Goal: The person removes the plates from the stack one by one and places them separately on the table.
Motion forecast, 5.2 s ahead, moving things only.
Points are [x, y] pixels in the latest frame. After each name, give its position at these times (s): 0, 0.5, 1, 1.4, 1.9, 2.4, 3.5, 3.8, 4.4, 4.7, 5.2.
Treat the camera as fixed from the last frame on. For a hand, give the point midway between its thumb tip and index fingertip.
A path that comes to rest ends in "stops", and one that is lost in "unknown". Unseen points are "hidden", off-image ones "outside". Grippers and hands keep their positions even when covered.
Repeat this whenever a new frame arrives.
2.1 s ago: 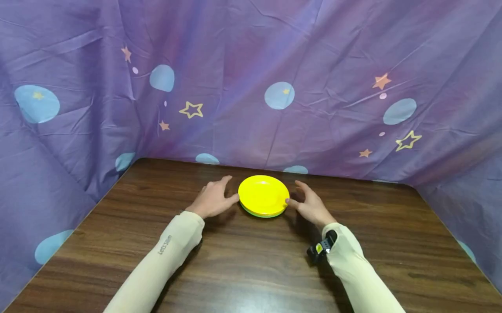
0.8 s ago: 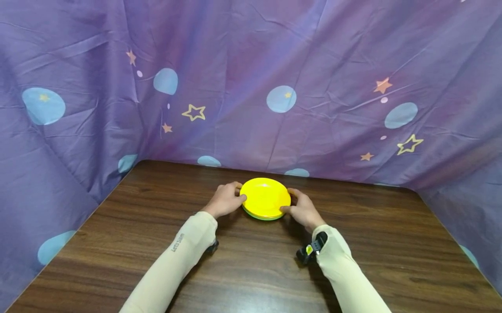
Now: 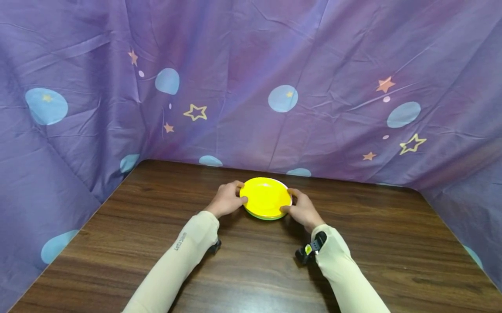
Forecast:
yellow plastic plate: [265, 197] [261, 198] [259, 197] [255, 196] [249, 192] [235, 181] [197, 177] [193, 177] [181, 179] [171, 180] [162, 179]
left hand: [252, 190] [252, 190] [250, 190] [247, 188] [240, 186] [227, 179] [191, 180] [186, 179] [175, 179] [165, 182] [156, 182]

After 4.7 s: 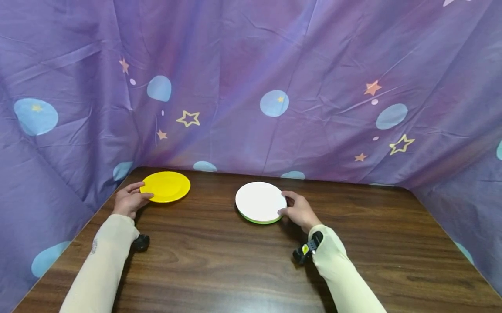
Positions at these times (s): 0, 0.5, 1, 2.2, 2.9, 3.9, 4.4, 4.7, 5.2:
yellow plastic plate: [166, 186] [156, 186] stops
left hand: [159, 188] [150, 189] [143, 187] [179, 173] [227, 190] [242, 195] [245, 197] stops

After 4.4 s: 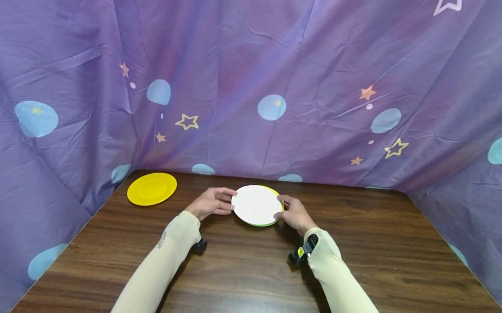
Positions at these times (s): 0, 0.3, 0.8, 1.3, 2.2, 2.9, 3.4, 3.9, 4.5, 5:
white plastic plate: [256, 204] [254, 205] [252, 205] [248, 204] [237, 202] [218, 196] [205, 192] [203, 194] stops
left hand: [243, 200] [243, 200] [242, 201] [239, 200] [227, 198] [209, 195] [198, 193] stops

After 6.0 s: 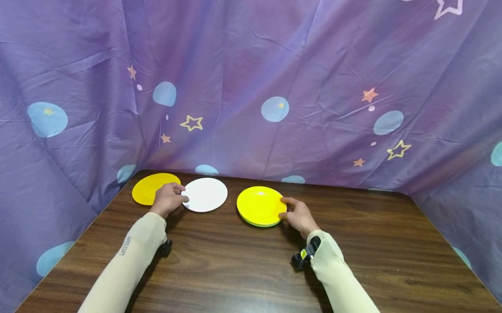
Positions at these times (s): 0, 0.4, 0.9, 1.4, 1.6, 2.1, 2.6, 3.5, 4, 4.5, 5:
left hand: [196, 195] [210, 191] [229, 193] [240, 195] [242, 195] [244, 198] [246, 201] [247, 202] stops

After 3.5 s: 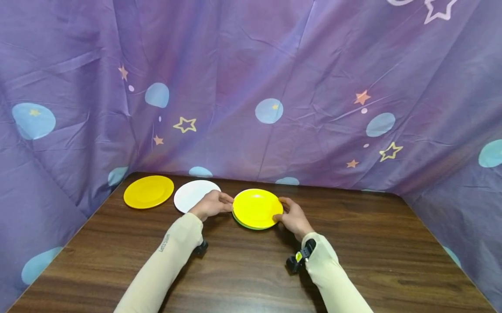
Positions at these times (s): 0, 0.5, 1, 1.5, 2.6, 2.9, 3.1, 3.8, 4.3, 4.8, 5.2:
yellow plastic plate: [258, 208] [259, 207] [260, 206] [261, 207] [266, 208] [274, 208] [281, 207] [289, 206] [301, 202] [306, 204] [306, 205]
right hand: [283, 206] [281, 208] [282, 207] [281, 206] [285, 205] [292, 203] [300, 203] [308, 203] [319, 202] [325, 206] [324, 207]

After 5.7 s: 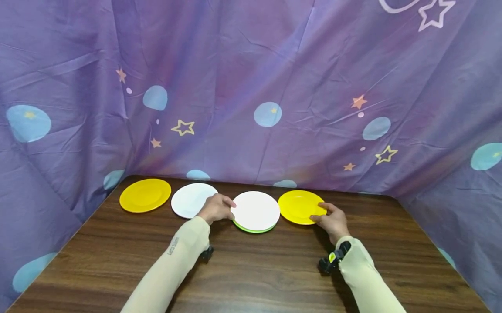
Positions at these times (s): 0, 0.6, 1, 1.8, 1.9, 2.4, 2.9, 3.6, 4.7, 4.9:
right hand: [320, 209] [323, 210] [324, 212] [326, 213] [327, 210] [309, 204] [286, 210] [283, 213] stops

